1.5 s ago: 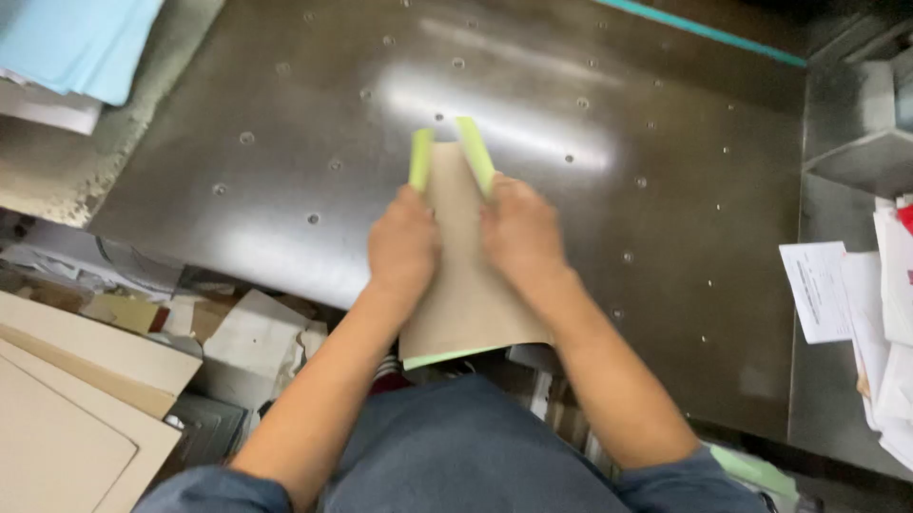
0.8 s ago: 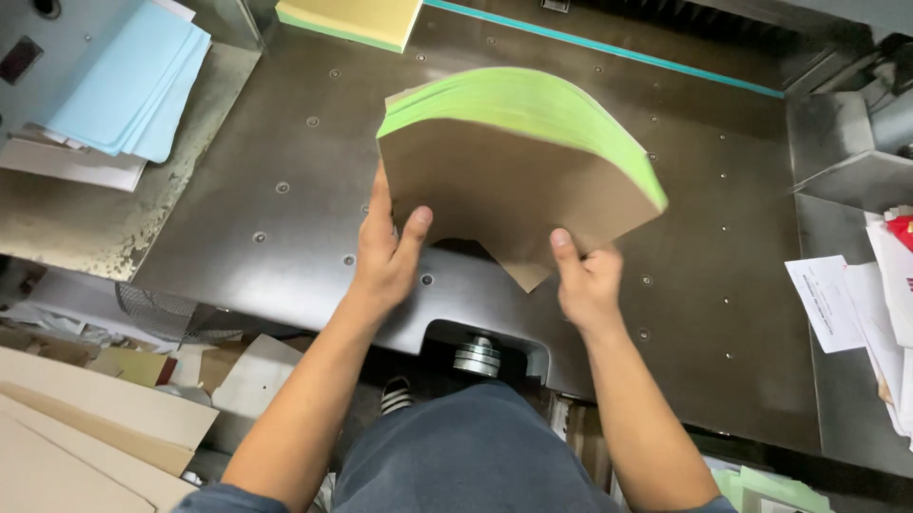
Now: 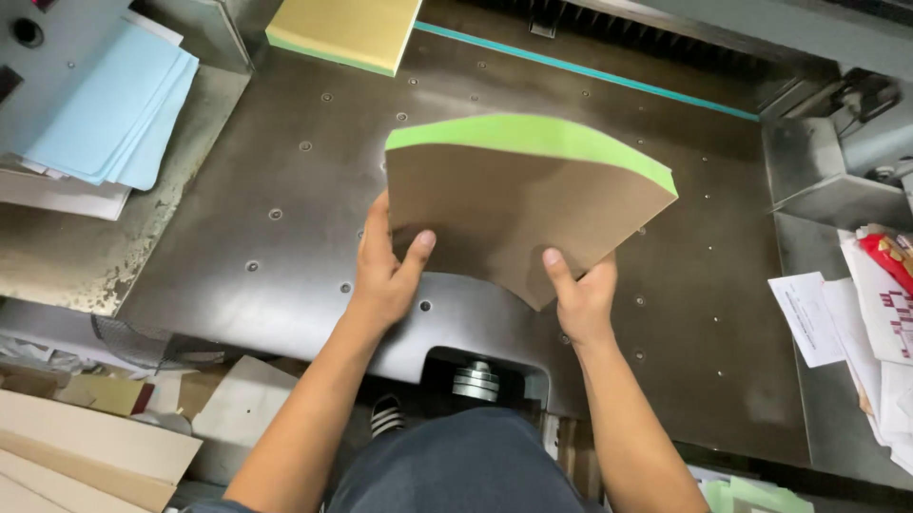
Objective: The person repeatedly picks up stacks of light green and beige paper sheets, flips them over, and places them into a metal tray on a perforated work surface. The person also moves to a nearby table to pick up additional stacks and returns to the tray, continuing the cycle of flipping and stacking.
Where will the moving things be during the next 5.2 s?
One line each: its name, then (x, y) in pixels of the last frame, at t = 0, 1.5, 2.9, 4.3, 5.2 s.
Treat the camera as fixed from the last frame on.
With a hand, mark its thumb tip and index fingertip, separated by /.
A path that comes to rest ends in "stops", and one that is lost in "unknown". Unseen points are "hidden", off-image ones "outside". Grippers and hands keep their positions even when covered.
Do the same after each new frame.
green paper stack with beige cover: (521, 197) (466, 259) (490, 236) (451, 244) (475, 256)
left hand: (428, 230)/(405, 185) (371, 251)/(357, 228) (388, 247)/(372, 210) (357, 294)/(332, 267) (491, 236)/(518, 187)
right hand: (555, 243)/(573, 214) (569, 225)/(547, 225) (554, 259)/(564, 240) (494, 262)/(506, 234) (506, 262)/(515, 239)

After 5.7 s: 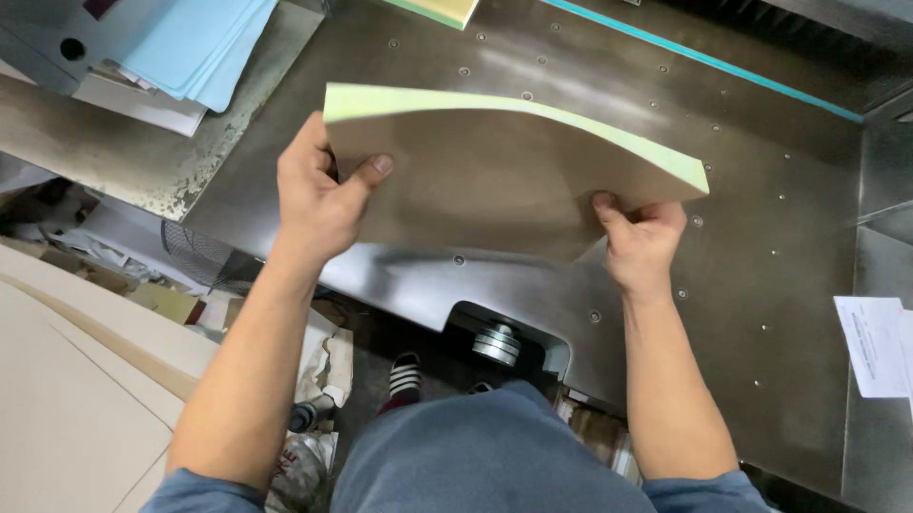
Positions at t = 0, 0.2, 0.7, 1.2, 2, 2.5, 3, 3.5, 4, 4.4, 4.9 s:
green paper stack with beige cover: (506, 174) (506, 180) (502, 200) (479, 185) (459, 13) outside outside outside outside outside outside
left hand: (394, 163)/(376, 142) (399, 168)/(386, 149) (397, 187)/(389, 150) (397, 196)/(392, 176) (422, 40)/(404, 35) outside/(418, 6) outside outside/(435, 8) outside/(458, 17) outside/(472, 14) outside/(513, 15)
right hand: (599, 197)/(617, 176) (598, 201)/(617, 186) (601, 202)/(613, 180) (633, 158)/(582, 163) (507, 32)/(501, 21) outside outside/(505, 5) outside outside/(512, 3) (525, 8)/(523, 13) (527, 18)/(528, 22)

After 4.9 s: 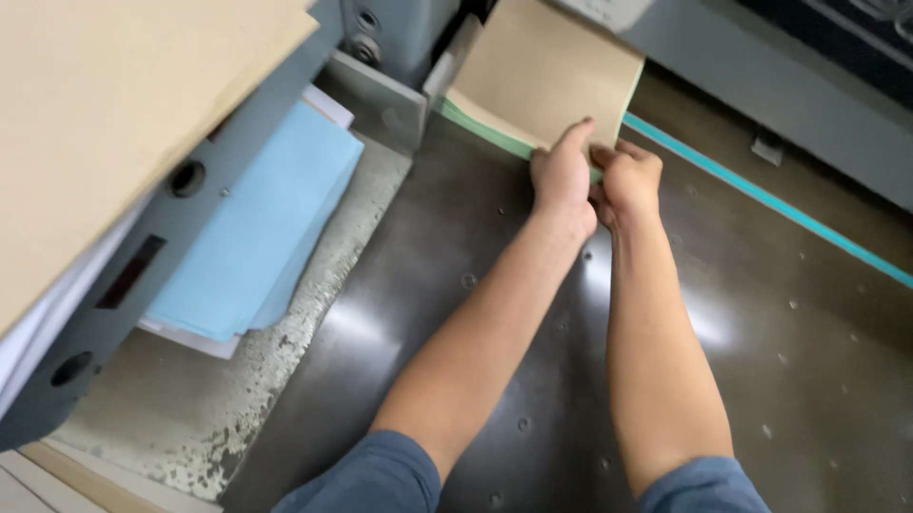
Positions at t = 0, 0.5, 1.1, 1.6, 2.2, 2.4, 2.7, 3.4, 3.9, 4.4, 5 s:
green paper stack with beige cover: (545, 78) (515, 58) (513, 46) (542, 3) hidden hidden hidden hidden hidden hidden hidden
left hand: (590, 125)/(582, 133) (545, 104)/(519, 96) (548, 118)/(529, 102) (520, 79)/(512, 71) outside outside outside unknown
right hand: (601, 139)/(594, 133) (573, 127)/(562, 119) (568, 120)/(558, 115) (752, 437)/(744, 397) outside outside outside unknown

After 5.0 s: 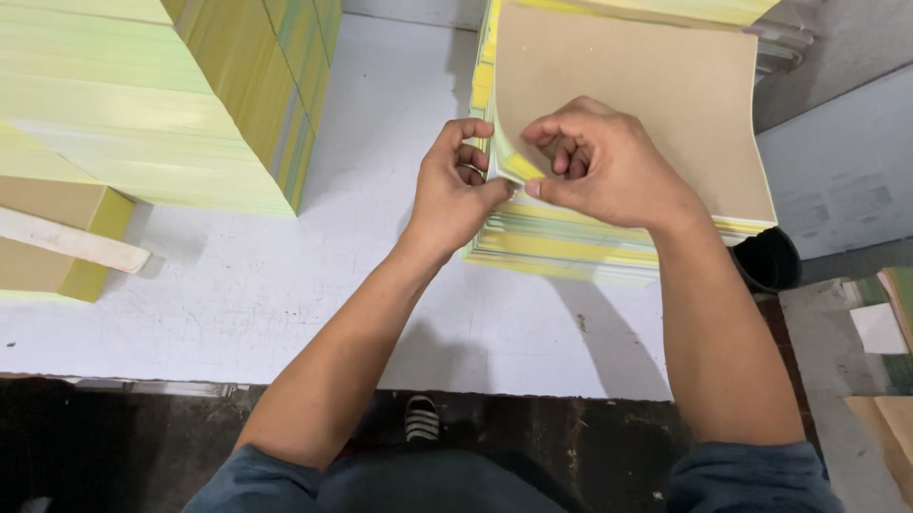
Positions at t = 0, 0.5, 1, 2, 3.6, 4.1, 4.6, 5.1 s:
green paper stack with beige cover: (631, 111) (647, 109) (644, 111) (645, 96) hidden outside outside outside
left hand: (511, 185)/(493, 132) (541, 148)/(503, 151) (532, 124)/(501, 157) (540, 108)/(533, 86) unknown
right hand: (530, 193)/(530, 144) (557, 146)/(547, 128) (563, 147)/(551, 131) (554, 185)/(548, 143) (638, 156)/(638, 127) outside outside outside

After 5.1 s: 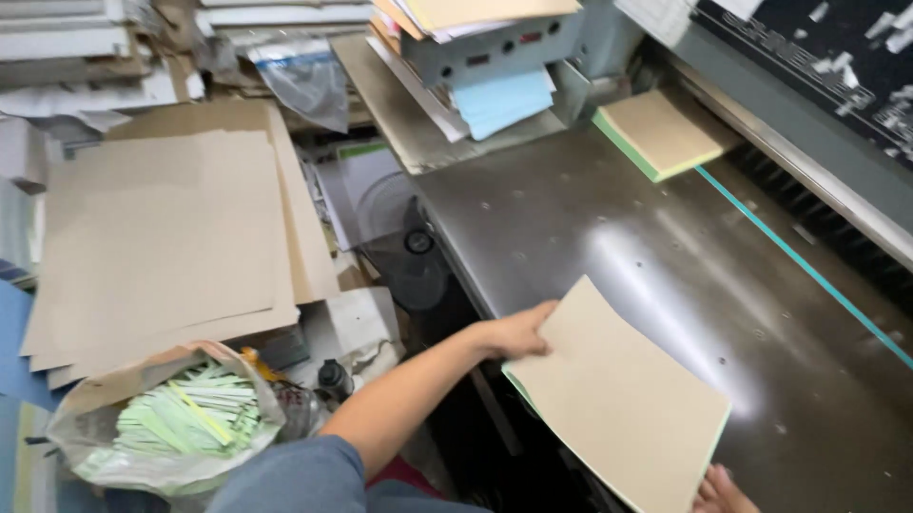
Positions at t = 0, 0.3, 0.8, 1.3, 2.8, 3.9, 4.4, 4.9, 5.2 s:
green paper stack with beige cover: (625, 402) (616, 374) (691, 357) (683, 293) (614, 266) (699, 260) (687, 242) (626, 270) (626, 268)
left hand: (554, 357)/(570, 313) (570, 311)/(561, 299) (594, 269)/(588, 262) (616, 217)/(620, 204) (584, 214)/(580, 202) (628, 234)/(625, 199) (609, 227)/(607, 205) (594, 218)/(578, 216) (629, 236)/(632, 215)
right hand: (717, 490)/(710, 474) (673, 408)/(695, 390) (752, 438)/(756, 427) (716, 378)/(713, 366) (662, 258)/(661, 243) (725, 292)/(746, 285) (710, 302)/(717, 288) (685, 274)/(700, 246) (653, 270)/(679, 245)

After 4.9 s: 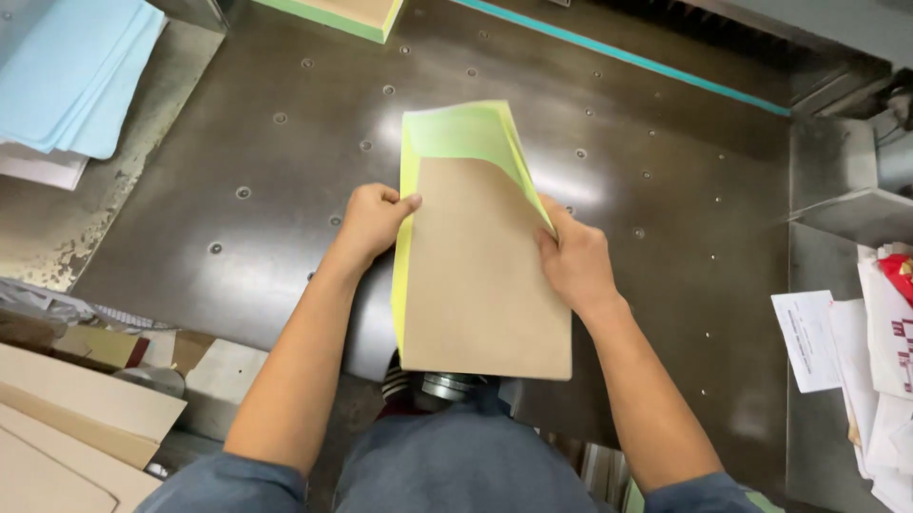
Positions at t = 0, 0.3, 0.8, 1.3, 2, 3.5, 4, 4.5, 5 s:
green paper stack with beige cover: (478, 249) (474, 260) (549, 205) (528, 269) (540, 249) (548, 225) (533, 290) (535, 286) (568, 300)
left hand: (417, 201)/(401, 202) (459, 219)/(449, 195) (429, 264)/(396, 196) (430, 284)/(418, 247) (439, 248)/(425, 233) (423, 236)/(412, 209) (438, 282)/(426, 239) (429, 279)/(424, 247) (586, 303)/(617, 277)
right hand: (538, 232)/(539, 191) (504, 243)/(517, 201) (595, 293)/(604, 277) (565, 310)/(582, 283) (549, 311)/(550, 297) (635, 275)/(655, 250) (626, 311)/(645, 282) (619, 319)/(632, 297) (624, 319)/(645, 302)

